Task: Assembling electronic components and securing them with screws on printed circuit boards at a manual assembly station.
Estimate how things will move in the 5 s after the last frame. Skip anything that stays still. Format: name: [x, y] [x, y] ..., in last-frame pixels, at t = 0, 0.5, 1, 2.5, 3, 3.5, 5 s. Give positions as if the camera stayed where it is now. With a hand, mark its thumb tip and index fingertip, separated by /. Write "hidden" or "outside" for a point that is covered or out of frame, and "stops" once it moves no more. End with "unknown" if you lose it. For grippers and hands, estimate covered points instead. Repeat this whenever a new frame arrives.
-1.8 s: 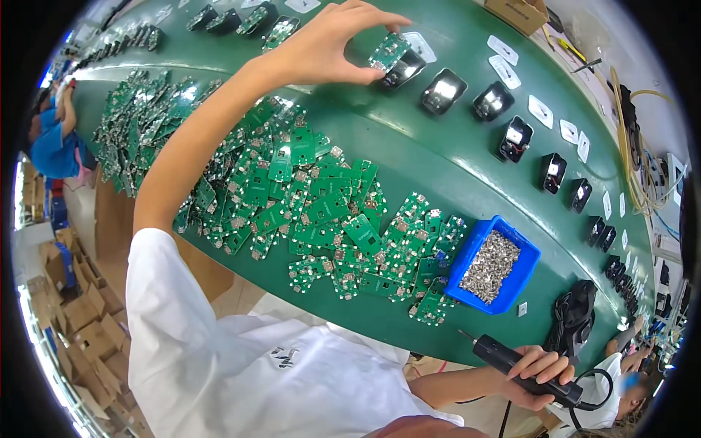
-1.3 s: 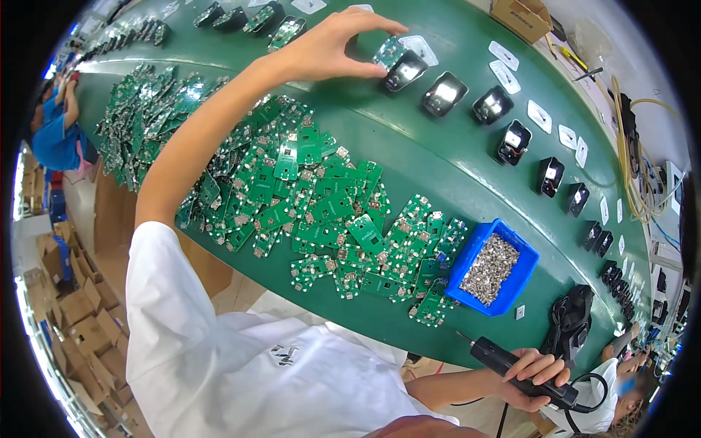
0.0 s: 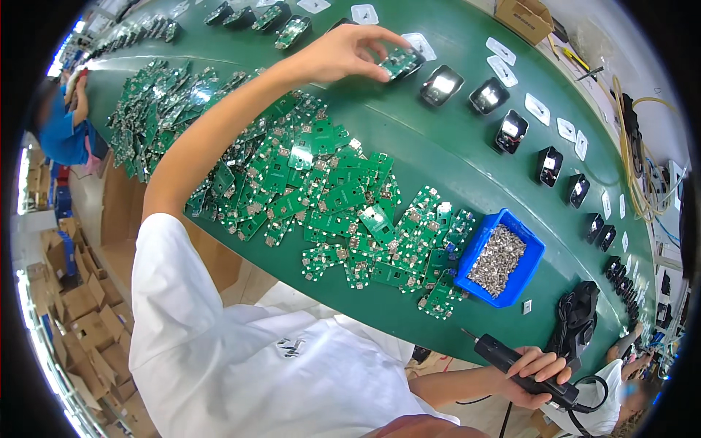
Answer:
green circuit board: [400, 62] [400, 67] [381, 62] [383, 52] stops
green circuit board: hidden hidden hidden [406, 77] [415, 65] [415, 72] [415, 72]
green circuit board: hidden hidden hidden hidden hidden [380, 165] [452, 72]
left hand: [378, 77]/[403, 55] [383, 81]/[404, 54] [365, 76]/[385, 55] [385, 77]/[388, 72] [390, 74]/[389, 70] [383, 159]/[383, 148] [434, 193]/[437, 186]

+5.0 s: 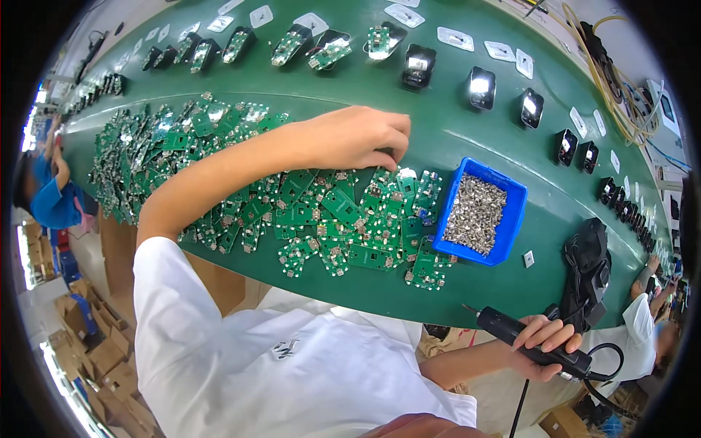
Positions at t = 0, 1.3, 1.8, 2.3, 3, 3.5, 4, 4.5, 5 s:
black electric screwdriver: [531, 342] [658, 333] [599, 305] [596, 146] hidden [677, 260] [621, 155] [546, 47] [514, 46]
left hand: [391, 163]/[393, 155] [473, 227]/[472, 225] [475, 249]/[483, 236] [406, 212]/[419, 205] [476, 196]/[487, 189] [381, 193]/[390, 188] [460, 190]/[464, 135] [470, 220]/[474, 211] [488, 243]/[491, 236]

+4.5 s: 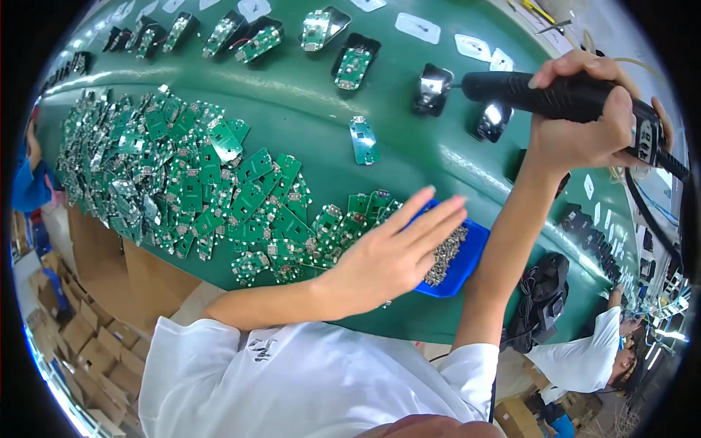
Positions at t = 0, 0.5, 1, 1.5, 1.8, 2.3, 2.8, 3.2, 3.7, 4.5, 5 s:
black electric screwdriver: [564, 101] [524, 85] [507, 67] [544, 71] [583, 309] [573, 343] [609, 207] [576, 112] [556, 110] [571, 350] [609, 193]
left hand: [425, 254]/[431, 246] [437, 288]/[441, 284] [433, 296]/[447, 281] [416, 269]/[432, 257] [414, 280]/[434, 266] [434, 317]/[451, 301] [441, 256]/[447, 230] [433, 266]/[426, 265] [432, 289]/[446, 284] [450, 337]/[470, 325] [427, 250]/[429, 245]
right hand: [636, 129]/[606, 79] [610, 101]/[566, 49] [559, 59]/[514, 27] [605, 49]/[604, 42] unknown

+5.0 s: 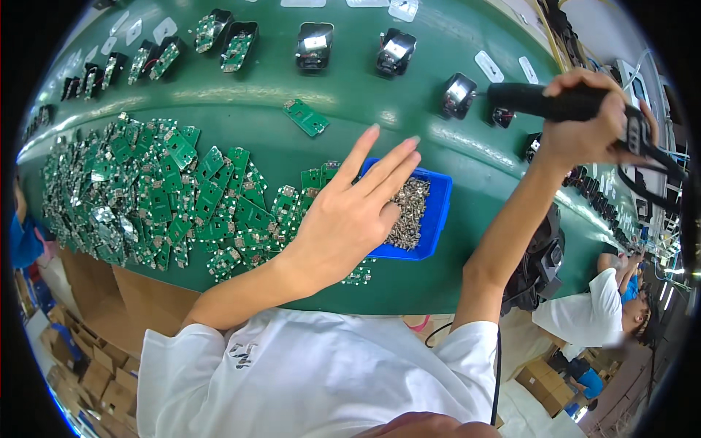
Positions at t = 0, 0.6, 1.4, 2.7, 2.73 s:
black electric screwdriver: [570, 106] [537, 92] [579, 293] [578, 105] [577, 105]
left hand: [389, 212]/[388, 204] [405, 243]/[409, 235] [445, 288]/[452, 276] [293, 149]/[308, 122] [293, 147]/[308, 122]
right hand: [612, 91]/[646, 107] [565, 67]/[599, 78] [653, 343]/[664, 318] [616, 94]/[636, 111] [613, 92]/[633, 109]

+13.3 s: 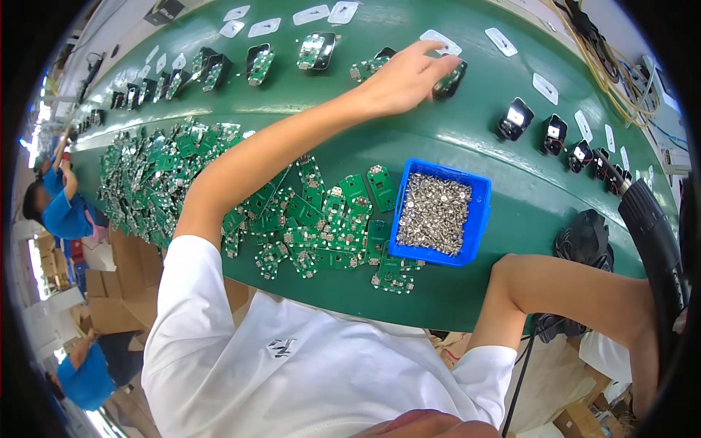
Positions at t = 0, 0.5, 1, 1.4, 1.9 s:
green circuit board: [447, 79] [421, 72] stops
left hand: [450, 62]/[447, 69] [425, 222]/[426, 220] [455, 266]/[461, 259] [445, 283]/[450, 276] [424, 320]/[439, 305]

